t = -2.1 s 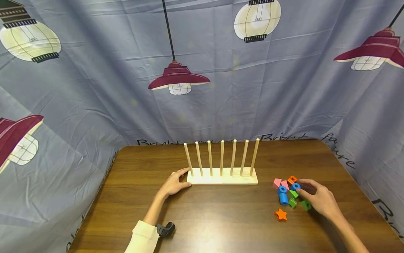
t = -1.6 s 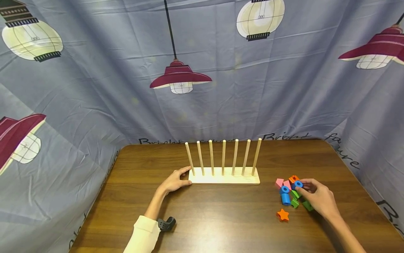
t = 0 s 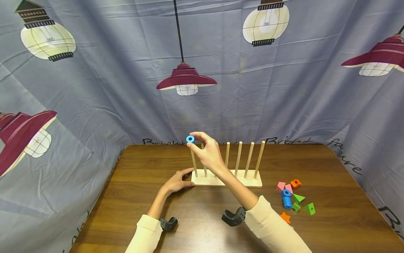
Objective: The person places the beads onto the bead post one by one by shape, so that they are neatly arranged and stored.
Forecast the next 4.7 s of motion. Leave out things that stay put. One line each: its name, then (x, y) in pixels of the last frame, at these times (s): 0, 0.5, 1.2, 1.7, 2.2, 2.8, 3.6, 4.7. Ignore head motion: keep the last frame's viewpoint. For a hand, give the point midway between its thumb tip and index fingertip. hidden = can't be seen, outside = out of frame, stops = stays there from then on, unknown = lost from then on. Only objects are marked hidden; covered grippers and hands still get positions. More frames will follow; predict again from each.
blue cylindrical bead: (191, 140) (192, 146) (195, 170) (196, 173) stops
blue cylindrical bead: (286, 193) (286, 193) (286, 193) (286, 193) (286, 193) (286, 193) (287, 194) (258, 169)
right hand: (192, 140) (193, 147) (198, 170) (199, 173) (201, 173) (251, 187) (293, 193) (261, 168)

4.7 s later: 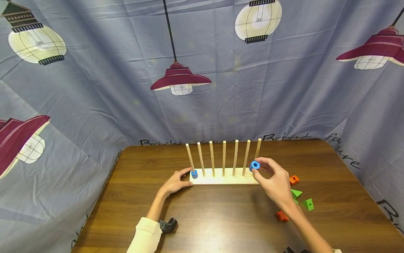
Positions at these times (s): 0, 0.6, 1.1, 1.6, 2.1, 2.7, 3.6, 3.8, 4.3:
blue cylindrical bead: (255, 167) (203, 149) (187, 141) (186, 142) (188, 148) (192, 164) (194, 170) stops
right hand: (258, 166) (205, 149) (189, 140) (189, 141) (190, 148) (194, 164) (203, 174) (208, 179) (250, 183)

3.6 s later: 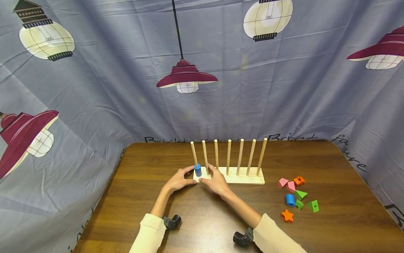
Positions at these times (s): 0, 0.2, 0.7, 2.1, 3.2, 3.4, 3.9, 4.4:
blue cylindrical bead: (290, 200) (290, 200) (290, 200) (289, 200) (238, 163) (222, 154) (197, 138) (192, 138)
right hand: (207, 172) (212, 177) (255, 183) (293, 199) (241, 163) (225, 155) (198, 139) (193, 139)

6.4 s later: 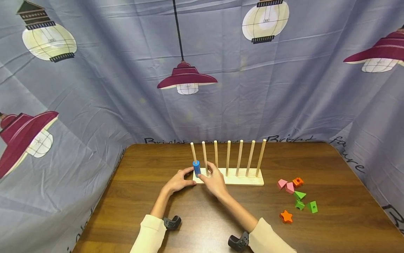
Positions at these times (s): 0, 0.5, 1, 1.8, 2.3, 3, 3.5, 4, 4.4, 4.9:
pink trapezoid bead: (290, 187) (290, 187) (290, 187) (289, 186) (291, 185) (274, 177) (255, 181) (228, 168) (213, 147) (203, 139)
right hand: (205, 169) (233, 178) (286, 183) (292, 188) (294, 186) (278, 177) (257, 181) (231, 170) (217, 149) (205, 140)

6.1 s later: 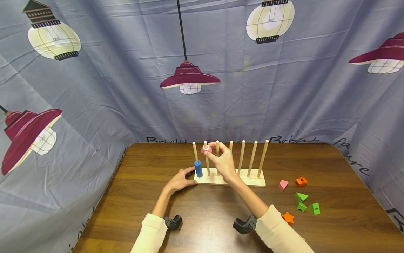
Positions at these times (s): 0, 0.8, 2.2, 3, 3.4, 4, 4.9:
pink trapezoid bead: (206, 150) (209, 170) (209, 174) stops
pink trapezoid bead: (283, 184) (283, 184) (283, 184) (283, 184) (283, 184) (284, 183) (253, 158)
right hand: (210, 149) (212, 170) (227, 177) (289, 181) (285, 185) (284, 184) (255, 157)

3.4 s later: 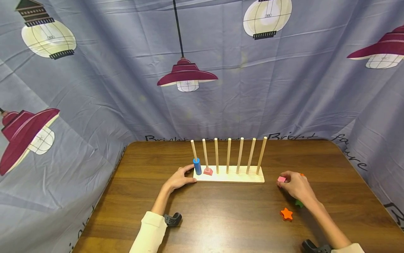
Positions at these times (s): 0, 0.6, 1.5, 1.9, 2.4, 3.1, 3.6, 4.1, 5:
pink trapezoid bead: (282, 180) (282, 179) (251, 155) (226, 143) (206, 138) (205, 145) (208, 167) stops
right hand: (284, 181) (283, 180) (253, 154) (228, 144) (207, 137) (206, 145) (211, 168) (215, 170) (284, 204)

